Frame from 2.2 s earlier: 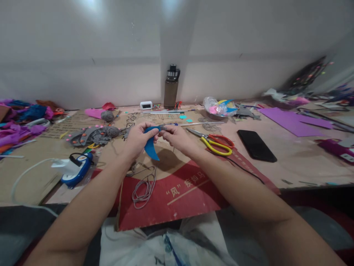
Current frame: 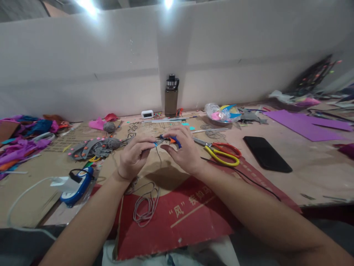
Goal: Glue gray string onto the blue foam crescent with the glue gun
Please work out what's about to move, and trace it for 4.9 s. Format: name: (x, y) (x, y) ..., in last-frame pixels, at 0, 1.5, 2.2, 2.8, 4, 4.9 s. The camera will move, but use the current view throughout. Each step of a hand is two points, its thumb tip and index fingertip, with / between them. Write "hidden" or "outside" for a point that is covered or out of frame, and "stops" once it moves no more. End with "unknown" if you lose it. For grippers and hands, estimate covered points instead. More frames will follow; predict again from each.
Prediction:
blue foam crescent: (155, 145) (152, 156) (150, 155) (148, 155) (154, 163) (151, 158)
gray string: (147, 202) (147, 204) (147, 206) (146, 207) (155, 200) (154, 199)
left hand: (152, 149)/(154, 148) (159, 141)/(155, 138) (156, 139)/(152, 139) (154, 139)/(151, 137) (166, 149)/(163, 148) (161, 144)/(155, 140)
right hand: (162, 145)/(163, 138) (162, 139)/(160, 135) (160, 147)/(158, 149) (160, 147)/(157, 151) (164, 138)/(164, 140) (160, 147)/(163, 151)

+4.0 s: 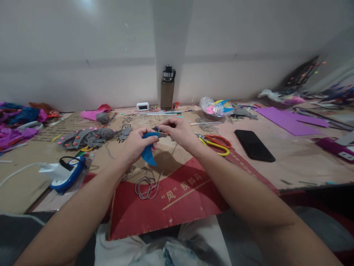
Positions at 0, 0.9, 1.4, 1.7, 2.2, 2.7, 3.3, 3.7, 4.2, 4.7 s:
blue foam crescent: (147, 151) (145, 146) (146, 147) (147, 147) (146, 149) (144, 146) (143, 146) (139, 143) (136, 140) (132, 139)
blue glue gun: (166, 126) (166, 126) hidden hidden hidden hidden hidden (168, 130) (172, 113) (168, 111)
left hand: (159, 137)/(157, 137) (154, 132)/(148, 128) (156, 134)/(146, 127) (158, 137)/(149, 129) (159, 136)/(149, 129) (153, 131)/(150, 127) (153, 131)/(149, 130) (147, 128)/(141, 126) (141, 126)/(136, 125) (136, 124)/(132, 124)
right hand: (158, 126)/(158, 129) (153, 136)/(156, 140) (155, 131)/(156, 132) (156, 133)/(158, 136) (155, 131)/(159, 135) (160, 122)/(161, 125) (163, 118)/(159, 125) (170, 133)/(175, 134) (173, 125)/(174, 122) (164, 126)/(166, 119)

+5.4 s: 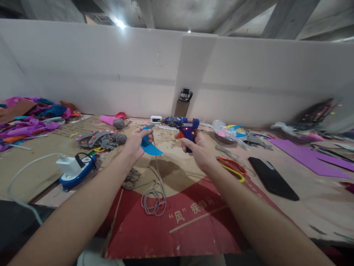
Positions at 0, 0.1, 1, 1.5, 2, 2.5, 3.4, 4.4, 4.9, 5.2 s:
blue foam crescent: (148, 146) (147, 146) (149, 147) (149, 146) (149, 147) (148, 145) (149, 147) (151, 147) (161, 153) (162, 156)
blue glue gun: (186, 125) (185, 126) (185, 126) (185, 126) (185, 126) (184, 126) (185, 126) (178, 139) (183, 155) (183, 155)
left hand: (153, 131)/(150, 130) (152, 131)/(150, 130) (154, 131)/(151, 130) (152, 131)/(151, 129) (153, 131)/(150, 128) (151, 129)/(149, 126) (152, 130)/(150, 127) (157, 131)/(153, 129) (170, 140)/(164, 135) (173, 143)/(167, 138)
right hand: (182, 138)/(185, 131) (181, 139)/(184, 132) (181, 139)/(184, 132) (181, 139)/(183, 133) (181, 139)/(184, 132) (181, 139)/(183, 133) (180, 139)/(183, 134) (176, 147)/(178, 147) (176, 140)/(175, 138) (178, 140)/(177, 138)

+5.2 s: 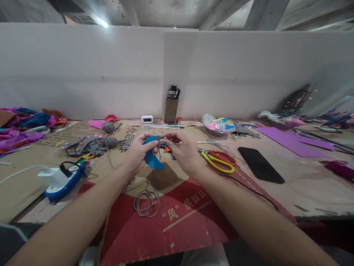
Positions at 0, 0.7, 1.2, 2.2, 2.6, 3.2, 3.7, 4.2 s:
blue foam crescent: (150, 157) (145, 166) (144, 170) (150, 144) (150, 157) (149, 159) (151, 160) (153, 159)
left hand: (161, 142)/(155, 138) (161, 156)/(161, 148) (162, 161)/(162, 152) (157, 145)/(154, 139) (159, 146)/(155, 139) (162, 145)/(155, 139) (161, 145)/(158, 140) (161, 144)/(154, 138)
right hand: (165, 139)/(164, 137) (162, 155)/(164, 147) (162, 158)/(165, 157) (163, 144)/(164, 145) (164, 144)/(161, 147) (164, 142)/(164, 145) stops

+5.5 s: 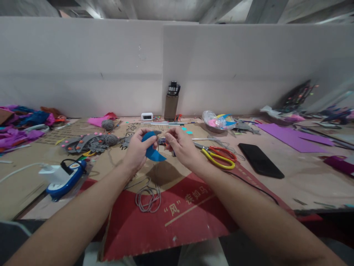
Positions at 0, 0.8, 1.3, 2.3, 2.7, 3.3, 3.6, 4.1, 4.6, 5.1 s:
blue foam crescent: (151, 151) (154, 155) (146, 142) (150, 143) (153, 144) (156, 144) (154, 143) (157, 146) (157, 148) (144, 144)
left hand: (159, 137)/(152, 133) (164, 141)/(158, 137) (155, 140)/(153, 137) (154, 146)/(155, 134) (154, 146)/(157, 134) (156, 147)/(160, 133) (155, 145)/(158, 132) (158, 149)/(167, 133) (163, 150)/(167, 137) (153, 136)/(149, 126)
right hand: (164, 135)/(165, 136) (164, 137)/(164, 145) (165, 138)/(165, 134) (165, 141)/(161, 138) (162, 144)/(162, 145) (164, 144)/(166, 144) (167, 142)/(169, 143) (173, 129)/(172, 132) (171, 134)/(170, 137) (151, 170)/(156, 171)

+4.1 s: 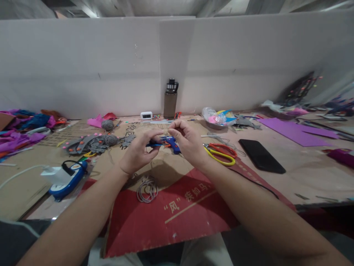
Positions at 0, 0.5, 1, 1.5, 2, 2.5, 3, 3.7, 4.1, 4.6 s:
blue foam crescent: (155, 145) (155, 147) (142, 144) (151, 151) (151, 151) (153, 153) (153, 153) (153, 151) (153, 152) (146, 148)
left hand: (156, 148)/(164, 132) (161, 149)/(165, 135) (151, 135)/(147, 126) (157, 137)/(150, 134) (158, 137)/(153, 134) (160, 138)/(155, 135) (161, 139)/(155, 136) (159, 138)/(154, 134) (160, 139)/(155, 136) (150, 132)/(149, 131)
right hand: (171, 128)/(170, 130) (168, 132)/(168, 135) (149, 169)/(154, 171) (164, 133)/(164, 131) (164, 134)/(162, 136) (164, 134)/(163, 136) (165, 134)/(165, 135) (167, 129)/(164, 132) (164, 133)/(163, 134) (172, 143)/(179, 148)

